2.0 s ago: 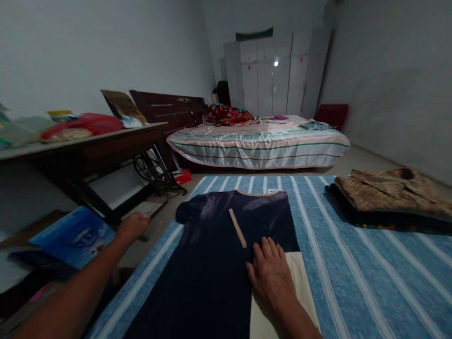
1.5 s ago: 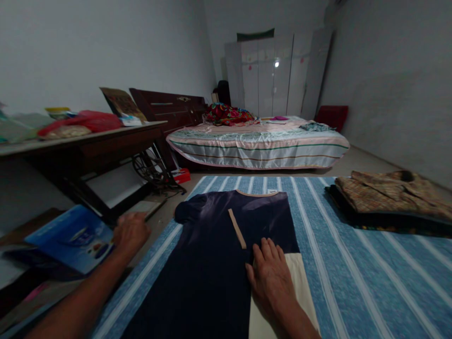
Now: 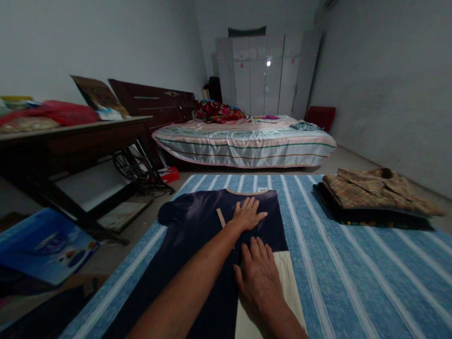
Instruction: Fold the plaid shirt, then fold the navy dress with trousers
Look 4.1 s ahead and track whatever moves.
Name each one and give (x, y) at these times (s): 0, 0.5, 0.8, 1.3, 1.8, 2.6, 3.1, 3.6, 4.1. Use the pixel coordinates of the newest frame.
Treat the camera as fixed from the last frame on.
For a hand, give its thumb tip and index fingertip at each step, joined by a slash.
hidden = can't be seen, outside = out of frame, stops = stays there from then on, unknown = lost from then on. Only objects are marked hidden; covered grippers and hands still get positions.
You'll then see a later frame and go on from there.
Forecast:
right hand: (237, 264)/(243, 245) (239, 265)/(242, 243) (240, 264)/(242, 242) (241, 265)/(242, 244) (242, 269)/(245, 250) (244, 272)/(250, 256) (229, 327)/(239, 287) unknown

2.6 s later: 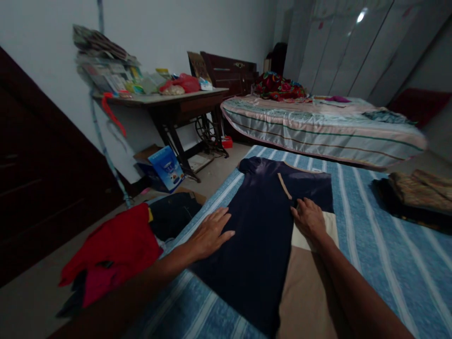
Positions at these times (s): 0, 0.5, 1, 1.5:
left hand: (232, 233)/(232, 217) (223, 255)/(223, 234) (237, 283)/(241, 267) (287, 334)/(287, 294)
right hand: (293, 208)/(297, 202) (285, 224)/(291, 211) (305, 322)/(298, 300) outside

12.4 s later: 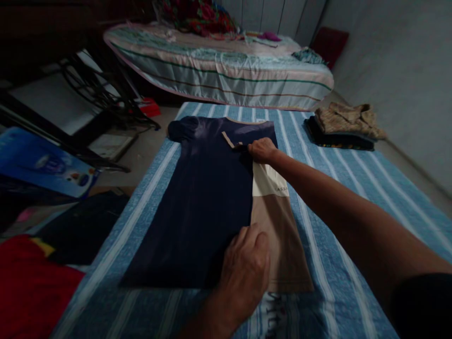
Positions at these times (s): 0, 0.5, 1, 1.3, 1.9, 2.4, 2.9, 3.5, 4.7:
left hand: (262, 251)/(268, 245) (273, 219)/(277, 207) (273, 221)/(277, 205) (272, 221)/(276, 206) (272, 220)/(276, 209) (273, 219)/(277, 205) stops
right hand: (253, 154)/(252, 152) (257, 145)/(255, 144) (257, 154)/(260, 152) (256, 153)/(258, 151) (253, 146)/(252, 148) (271, 151)/(273, 152) (277, 166)/(278, 168) (280, 166)/(280, 168) (279, 181)/(283, 185)

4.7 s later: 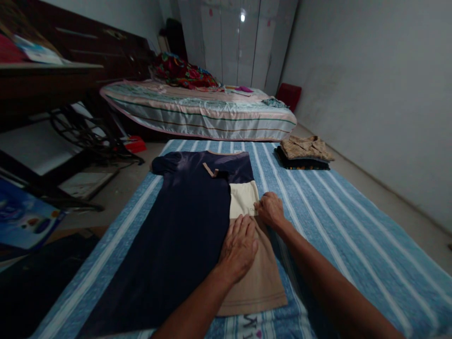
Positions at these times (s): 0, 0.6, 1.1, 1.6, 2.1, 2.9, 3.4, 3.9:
left hand: (254, 241)/(255, 223) (257, 241)/(256, 223) (256, 241)/(255, 223) (236, 207)/(238, 201) (234, 210)/(236, 198) (233, 211)/(235, 198) (227, 190)/(227, 186) (228, 183)/(226, 174)
right hand: (256, 204)/(261, 207) (260, 211)/(266, 208) (257, 217)/(255, 209) (243, 198)/(242, 191) (239, 196)/(242, 188) unknown

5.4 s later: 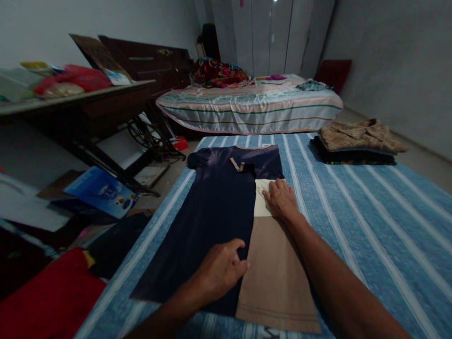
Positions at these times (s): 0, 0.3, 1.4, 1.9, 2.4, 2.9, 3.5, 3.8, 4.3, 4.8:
left hand: (248, 263)/(249, 248) (249, 297)/(250, 262) (257, 321)/(262, 300) (253, 312)/(260, 298) (247, 297)/(253, 284) (244, 290)/(255, 280) (263, 191)/(264, 183) (262, 192)/(261, 182) (261, 193)/(260, 182) (259, 192)/(258, 180)
right hand: (265, 192)/(270, 187) (268, 199)/(270, 191) (299, 331)/(281, 316) outside/(282, 324) outside/(295, 326) (300, 324)/(289, 302) (273, 191)/(271, 182) (268, 192)/(271, 183) (261, 185)/(265, 177) (260, 184)/(265, 177)

